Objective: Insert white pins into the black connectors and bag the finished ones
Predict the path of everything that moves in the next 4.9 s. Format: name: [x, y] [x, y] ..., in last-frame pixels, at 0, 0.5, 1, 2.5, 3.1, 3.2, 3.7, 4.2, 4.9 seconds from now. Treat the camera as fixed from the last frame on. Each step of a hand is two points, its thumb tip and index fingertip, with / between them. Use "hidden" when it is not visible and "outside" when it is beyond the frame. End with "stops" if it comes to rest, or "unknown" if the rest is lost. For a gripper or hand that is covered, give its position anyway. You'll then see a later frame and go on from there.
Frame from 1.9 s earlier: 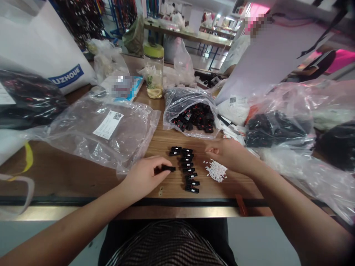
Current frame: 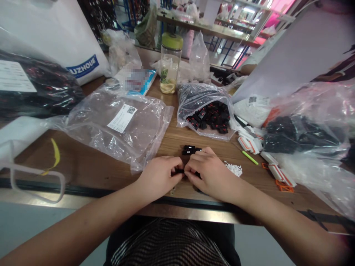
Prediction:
black connector: [180, 171] [183, 171] [183, 171] [180, 170] [180, 171] [180, 171] [180, 170] [184, 160] [187, 157]
left hand: [179, 174]/[179, 173] [180, 173]/[181, 172] [181, 173]/[180, 172] [180, 174]/[179, 174] [179, 173]/[179, 174] [179, 173]/[179, 174] [178, 173]/[180, 173] [182, 162]/[184, 160] [181, 156]/[180, 156]
right hand: [187, 171]/[188, 176] [197, 168]/[195, 173] [229, 160]/[227, 165] [187, 170]/[188, 173] [187, 171]/[187, 175] [187, 171]/[187, 176] [186, 173]/[190, 178] [215, 140]/[211, 143] [206, 127]/[205, 119]

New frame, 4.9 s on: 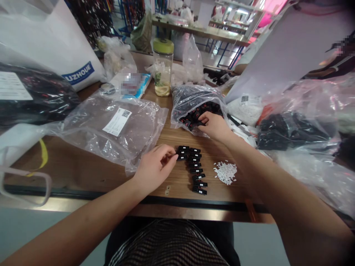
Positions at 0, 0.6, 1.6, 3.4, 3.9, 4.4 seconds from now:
black connector: [201, 123] hidden [181, 175] [175, 178] [179, 178] [180, 178]
left hand: [175, 156]/[174, 157] [185, 175]/[182, 174] [181, 178]/[180, 175] [175, 181]/[178, 178] stops
right hand: [200, 127]/[199, 120] [185, 176]/[167, 160] [231, 161]/[229, 163] [184, 181]/[184, 186] [228, 160]/[228, 165] [226, 158]/[226, 163]

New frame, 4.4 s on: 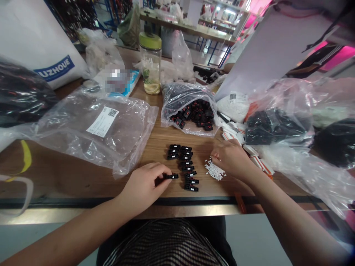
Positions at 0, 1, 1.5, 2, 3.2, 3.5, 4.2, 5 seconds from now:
right hand: [216, 154]/[217, 160] [216, 148]/[212, 150] [213, 149]/[213, 151] [213, 149]/[213, 152] [213, 149]/[212, 151] [209, 151]/[208, 153] [173, 177]/[176, 179] [176, 177]/[176, 180]

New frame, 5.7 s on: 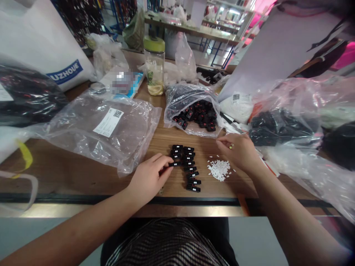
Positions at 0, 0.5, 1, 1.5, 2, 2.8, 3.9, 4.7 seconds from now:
black connector: hidden hidden [183, 158] [169, 182] [171, 180] [172, 182] [168, 182] [167, 182]
left hand: [169, 166]/[173, 165] [168, 167]/[169, 163] [177, 177]/[179, 160] [171, 183]/[172, 185] [172, 183]/[174, 180] [171, 184]/[174, 182] [170, 184]/[168, 184] [169, 183]/[171, 183]
right hand: [220, 142]/[217, 145] [205, 126]/[202, 123] [188, 161]/[179, 151] [218, 152]/[215, 154] [222, 154]/[219, 157] [197, 167]/[198, 172] [175, 181]/[180, 184] [176, 183]/[177, 186]

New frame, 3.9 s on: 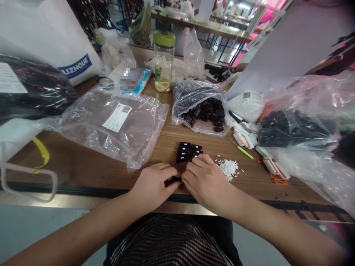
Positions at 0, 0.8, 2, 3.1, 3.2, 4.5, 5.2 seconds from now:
black connector: [175, 179] [175, 179] [180, 179] [173, 178] [174, 178] [179, 161] [180, 160]
black connector: hidden hidden hidden hidden hidden [195, 123] [194, 163]
left hand: [177, 182]/[176, 182] [177, 181]/[178, 180] [179, 181]/[180, 180] [175, 181]/[174, 181] [175, 180]/[175, 179] [176, 163]/[178, 162] [185, 175]/[195, 166]
right hand: [183, 179]/[188, 182] [184, 181]/[185, 184] [221, 155]/[220, 160] [182, 180]/[187, 184] [183, 181]/[187, 186] [193, 127]/[194, 124] [196, 174]/[195, 166]

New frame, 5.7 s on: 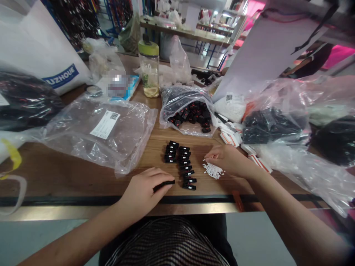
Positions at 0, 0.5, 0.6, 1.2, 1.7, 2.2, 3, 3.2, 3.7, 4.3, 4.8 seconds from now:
left hand: [170, 183]/[176, 180] [168, 182]/[174, 178] [168, 182]/[174, 177] [167, 183]/[169, 180] [167, 184]/[171, 181] [164, 183]/[167, 184] [168, 183]/[171, 180] [168, 183]/[170, 180] [168, 183]/[171, 180] [166, 184]/[166, 184] [163, 183]/[164, 184]
right hand: [208, 157]/[207, 160] [207, 158]/[206, 163] [207, 158]/[205, 163] [207, 160]/[206, 163] [179, 179]/[180, 182] [169, 181]/[176, 186] [209, 157]/[209, 163] [209, 156]/[210, 161] [212, 156]/[213, 163] [171, 182]/[173, 185] [169, 181]/[174, 187]

